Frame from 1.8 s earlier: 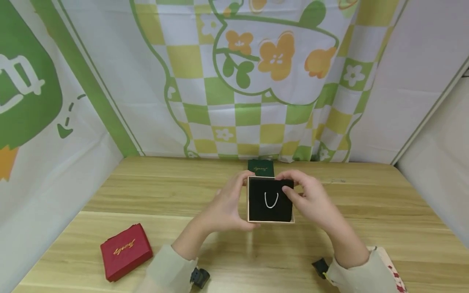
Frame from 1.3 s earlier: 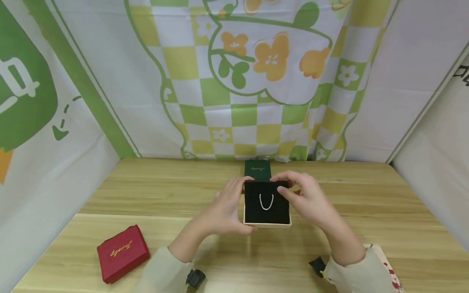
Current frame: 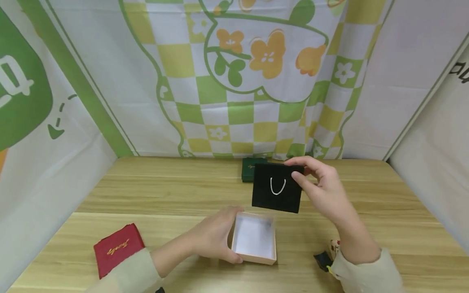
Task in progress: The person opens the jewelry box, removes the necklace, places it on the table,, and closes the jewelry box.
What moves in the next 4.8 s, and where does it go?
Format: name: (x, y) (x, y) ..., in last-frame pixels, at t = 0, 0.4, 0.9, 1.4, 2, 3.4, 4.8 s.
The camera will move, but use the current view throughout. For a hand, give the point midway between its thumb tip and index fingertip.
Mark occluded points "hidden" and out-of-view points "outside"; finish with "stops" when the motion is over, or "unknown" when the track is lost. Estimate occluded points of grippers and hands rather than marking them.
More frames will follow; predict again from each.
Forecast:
cream jewelry box base: (254, 238) (248, 247) (246, 251) stops
black foam insert: (278, 188) (292, 183) (298, 199) (286, 212) (277, 209) (272, 215) (270, 216)
silver chain necklace: (278, 188) (292, 184) (296, 200) (286, 212) (276, 209) (274, 211) (281, 201)
left hand: (236, 231) (230, 239) (230, 246) (247, 209) (256, 202) (251, 209) (247, 210)
right hand: (280, 169) (297, 166) (298, 180) (285, 190) (277, 190) (271, 211) (282, 195)

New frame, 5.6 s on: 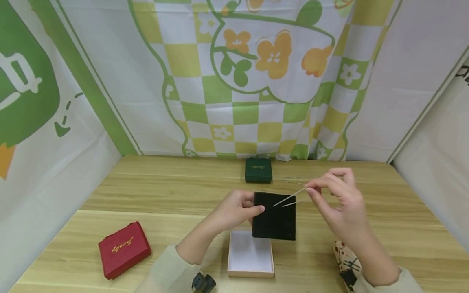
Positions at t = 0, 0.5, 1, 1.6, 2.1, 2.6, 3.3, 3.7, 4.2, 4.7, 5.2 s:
black foam insert: (274, 216) (275, 216) (276, 217) (277, 216) (274, 217) (271, 216) (269, 214) (268, 213) (265, 212) (261, 207) (258, 204)
silver chain necklace: (292, 199) (294, 197) (302, 194) (310, 190) (302, 194) (309, 188) (318, 180) (322, 175) (369, 153) (339, 163) (320, 154)
left hand: (251, 210) (252, 211) (251, 211) (249, 209) (251, 212) (251, 211) (251, 209) (249, 208) (246, 207) (242, 202) (238, 201)
right hand: (299, 190) (304, 187) (315, 178) (329, 171) (315, 178) (332, 167) (348, 152) (358, 146) (373, 139) (349, 139) (316, 141)

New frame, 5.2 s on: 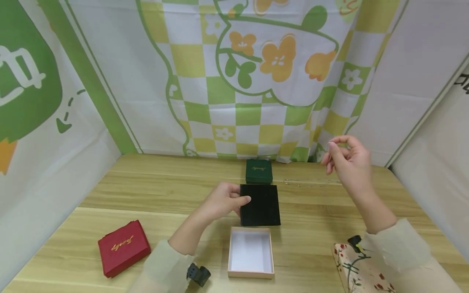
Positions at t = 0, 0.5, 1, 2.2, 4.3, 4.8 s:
black foam insert: (260, 205) (257, 203) (257, 204) (259, 204) (258, 202) (248, 201)
silver chain necklace: (322, 156) (298, 163) (302, 187) (319, 208) hidden (325, 207)
left hand: (240, 201) (237, 199) (234, 199) (240, 201) (238, 199) (226, 198)
right hand: (319, 144) (295, 149) (307, 156) (334, 174) unknown

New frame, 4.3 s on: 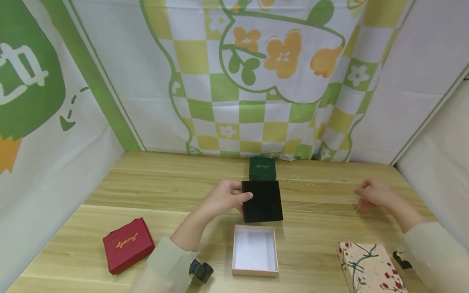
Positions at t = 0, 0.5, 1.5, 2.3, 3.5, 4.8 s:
cream jewelry box base: (255, 250) (255, 250) (255, 250) (255, 211) (252, 206) (262, 195)
black foam insert: (262, 201) (252, 200) (252, 213) (249, 202) (250, 205) (260, 193)
left hand: (241, 198) (229, 196) (230, 197) (230, 187) (232, 187) (238, 188)

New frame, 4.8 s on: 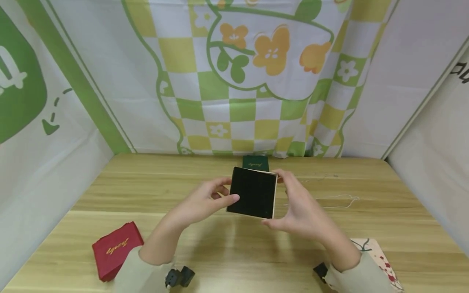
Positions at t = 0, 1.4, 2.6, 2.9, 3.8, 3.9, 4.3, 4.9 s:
cream jewelry box base: (254, 195) (242, 203) (255, 194) (258, 195) (261, 192) stops
black foam insert: (252, 193) (242, 203) (254, 194) stops
right hand: (260, 195) (252, 202) (264, 195) (267, 194) (270, 193) (269, 192) (269, 193) (304, 193)

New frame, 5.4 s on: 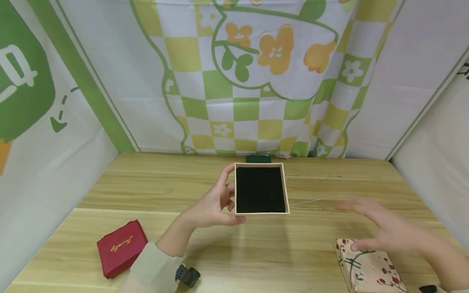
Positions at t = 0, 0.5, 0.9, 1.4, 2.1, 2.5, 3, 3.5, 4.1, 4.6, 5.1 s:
black foam insert: (261, 190) (262, 191) (260, 188) (261, 189) (261, 190) (261, 191) (248, 191) hidden hidden hidden hidden
floral box lid: (369, 265) (366, 264) (365, 264) (353, 234) (319, 184) (297, 181) (280, 184) (269, 189) (266, 191) stops
left hand: (235, 190) (237, 190) (235, 188) (236, 189) (237, 189) (238, 190) (239, 191) (242, 193) stops
right hand: (334, 225) (341, 252) (344, 257) (337, 231) (307, 184) (287, 181) (267, 184) (257, 189) (255, 191) stops

